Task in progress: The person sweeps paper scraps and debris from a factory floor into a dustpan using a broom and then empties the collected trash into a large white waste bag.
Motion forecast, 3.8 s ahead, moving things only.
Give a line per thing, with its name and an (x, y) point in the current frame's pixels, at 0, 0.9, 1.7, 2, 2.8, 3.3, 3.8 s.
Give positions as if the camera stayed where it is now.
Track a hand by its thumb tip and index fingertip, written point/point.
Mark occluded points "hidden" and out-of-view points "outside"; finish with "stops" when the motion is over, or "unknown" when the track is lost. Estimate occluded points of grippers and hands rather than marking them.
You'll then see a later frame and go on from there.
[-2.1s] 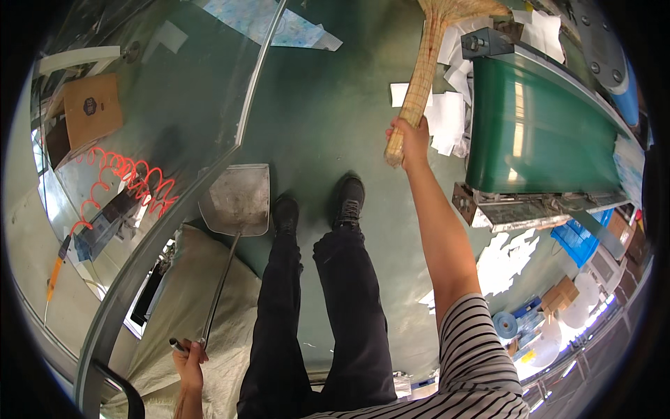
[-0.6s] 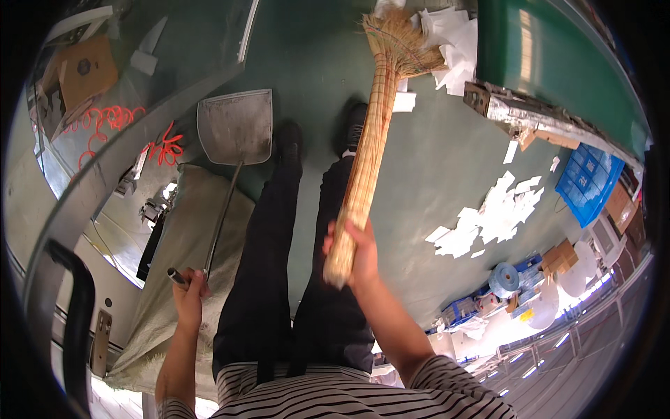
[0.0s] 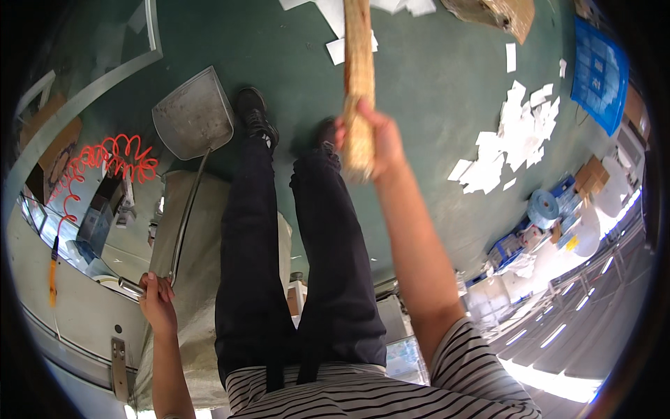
straw broom: (357, 31) (315, 47) (370, 162) (402, 97) (397, 169) (485, 222) (447, 197)
long-handled metal dustpan: (194, 115) (202, 117) (205, 122) (207, 126) (211, 119) (205, 117) (199, 114)
pile of white paper scraps: (340, 19) (340, 19) (340, 19) (340, 19) (443, 118) (506, 142) (506, 142)
left hand: (150, 274)/(155, 288) (143, 263)/(149, 280) (143, 256)/(150, 274) (149, 250)/(154, 268) (161, 247)/(165, 264) (153, 240)/(156, 256) (142, 235)/(146, 253)
right hand: (363, 101)/(349, 109) (330, 143)/(342, 124) (369, 284)/(372, 259) (405, 192)/(408, 155) (407, 254)/(415, 223) (468, 296)/(483, 273) (441, 279)/(457, 256)

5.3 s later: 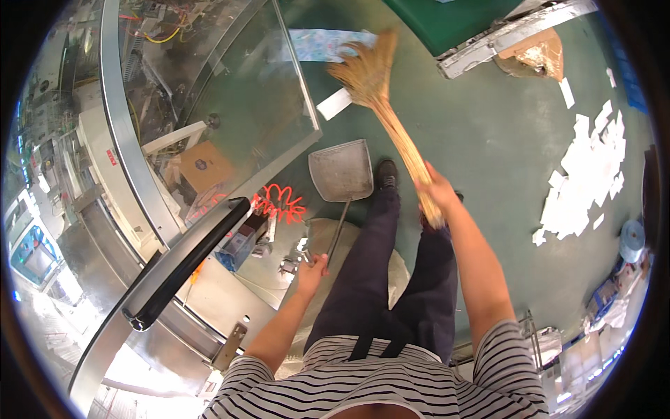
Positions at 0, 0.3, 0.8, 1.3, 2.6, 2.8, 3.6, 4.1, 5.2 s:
straw broom: (392, 124) (470, 211) (406, 93) (447, 145) (533, 177) (498, 213) (531, 269) (516, 310) (534, 305)
long-handled metal dustpan: (341, 172) (346, 173) (347, 176) (347, 176) (347, 176) (347, 176) (347, 176) (347, 176) (358, 176)
blue floral plastic wrapper: (322, 45) (322, 45) (322, 45) (322, 45) (400, 135) (412, 167) outside (335, 396) hidden
folded white tissue: (334, 104) (334, 104) (334, 104) (339, 140) (495, 136) (495, 136) hidden hidden hidden
left hand: (324, 255)/(322, 268) (307, 251)/(305, 247) (358, 165)/(342, 154) (351, 148)/(332, 144) (384, 116)/(375, 110) (414, 188)/(413, 184) outside/(361, 415) (364, 338)/(368, 336) (374, 222)/(377, 230)
right hand: (416, 185)/(425, 164) (471, 284)/(484, 266) (429, 135)/(434, 117) (488, 210)/(495, 196) (533, 318)/(510, 320) (521, 292)/(523, 278) (560, 302)/(560, 284) (548, 342)/(547, 329) (510, 346)/(513, 335)

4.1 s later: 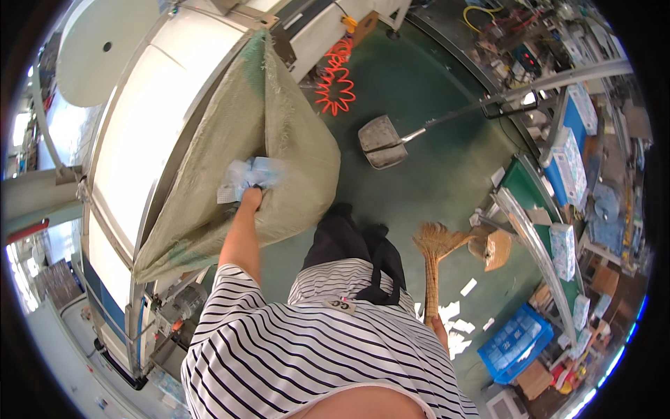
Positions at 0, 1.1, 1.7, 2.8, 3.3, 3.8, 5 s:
straw broom: (431, 272) (397, 312) (487, 303) (533, 170) (510, 248) (507, 251) (537, 181)
long-handled metal dustpan: (382, 142) (388, 145) (410, 211) (455, 229) (460, 226) (457, 222) (464, 230)
left hand: (259, 194)/(260, 198) (397, 159)/(386, 163) (420, 171)/(416, 184) (479, 257)/(479, 272) (478, 247)/(480, 260) (470, 245)/(471, 257) (484, 256)/(484, 268)
right hand: (433, 319)/(432, 312) (365, 325)/(365, 323) (462, 318)/(461, 316) (505, 246)/(505, 244) (507, 265)/(508, 258) (503, 275)/(504, 267) (506, 238)/(508, 236)

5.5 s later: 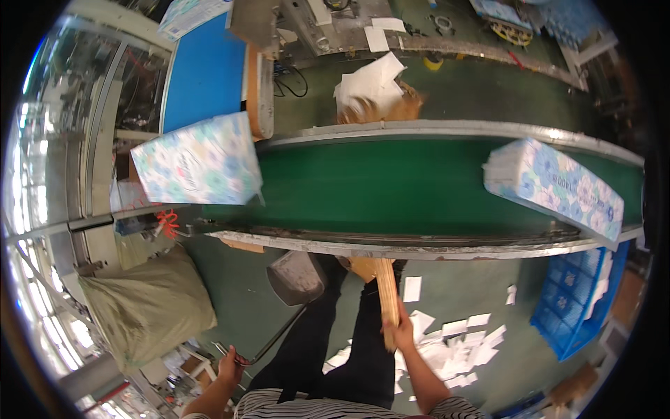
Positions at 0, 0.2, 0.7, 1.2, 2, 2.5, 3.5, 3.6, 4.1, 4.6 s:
straw broom: (384, 268) (406, 287) (268, 389) (243, 342) (274, 355) (286, 366) (279, 343) (278, 344) (262, 313) (266, 319)
long-handled metal dustpan: (295, 278) (287, 279) (251, 304) (236, 310) (322, 353) (319, 376) (323, 344) (325, 339) (311, 284) (302, 319)
bunch of white tissue sheets: (371, 86) (371, 86) (371, 86) (371, 86) (368, 101) (374, 106) (378, 105) (384, 99) (495, 74) (471, 370)
left hand: (228, 347)/(236, 359) (236, 344)/(241, 356) (226, 342)/(242, 347) (247, 359)/(257, 352) (263, 381)/(277, 379) (273, 379)/(287, 377) (271, 375)/(284, 373) (270, 375)/(283, 373) (263, 368)/(275, 366) (252, 353)/(263, 357)
right hand: (385, 319)/(399, 298) (390, 375)/(400, 359) (265, 409)/(276, 417) (198, 386)/(227, 395) (368, 115)/(356, 86) (377, 105)/(374, 102) (383, 111)/(381, 112) (388, 106)/(385, 105) (508, 66)/(507, 66) (477, 380)/(476, 377)

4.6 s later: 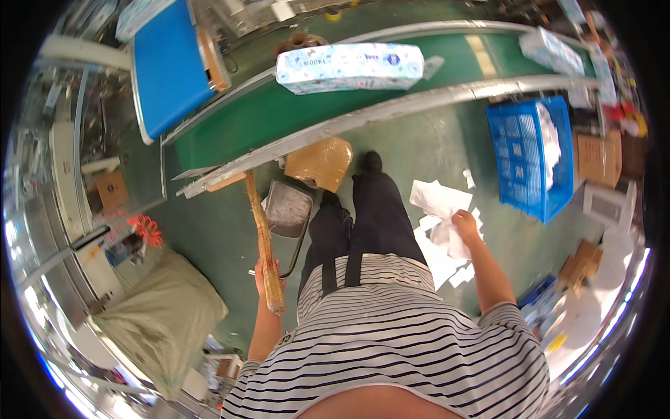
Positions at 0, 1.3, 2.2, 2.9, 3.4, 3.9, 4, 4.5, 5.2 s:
straw broom: (261, 222) (327, 306) (290, 303) (281, 276) (386, 280) (364, 137) (359, 132) (421, 197) (341, 147)
long-handled metal dustpan: (288, 209) (350, 296) (255, 301) (262, 310) (274, 292) (291, 247) (298, 239) (338, 230) (296, 240)
left hand: (260, 259)/(270, 260) (316, 314)/(311, 307) (238, 336)/(241, 340) (235, 353)/(240, 358) (246, 329)/(250, 334) (252, 332)/(257, 337) (252, 335)/(259, 339) (259, 318)/(263, 323) (262, 324)/(264, 330)
right hand: (454, 218)/(453, 219) (322, 351)/(317, 340) (307, 316)/(304, 310) (293, 302)/(297, 285) (380, 303)/(386, 293) (367, 154)/(367, 143) (359, 143)/(360, 136) (415, 226)/(418, 220) (345, 158)/(345, 157)

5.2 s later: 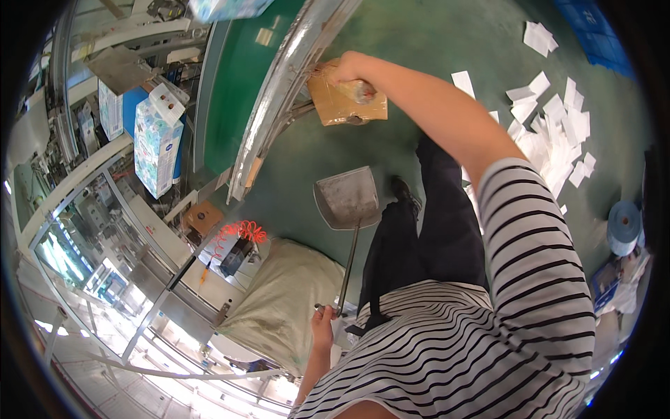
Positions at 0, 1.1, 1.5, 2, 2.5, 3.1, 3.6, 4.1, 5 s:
straw broom: (327, 73) (363, 53) (363, 38) (401, 14) (364, 18) (492, 44) (369, 26) (577, 105) (545, 158)
long-handled metal dustpan: (348, 198) (385, 181) (369, 195) (389, 177) (399, 164) (382, 182) (391, 192) (430, 173) (477, 159)
left hand: (327, 306)/(333, 311) (344, 301)/(351, 305) (357, 308)/(366, 311) (359, 309)/(368, 311) (370, 306)/(380, 307) (353, 288)/(361, 291) (390, 298)/(398, 301) (391, 276)/(399, 281) (424, 175)/(406, 177)
right hand: (338, 83)/(343, 80) (414, 78)/(403, 59) (403, 56)/(401, 52) (471, 29)/(449, 11) (408, 28)/(397, 20) (536, 88)/(533, 79) (417, 42)/(405, 28) (607, 166)/(603, 152) (536, 195)/(535, 193)

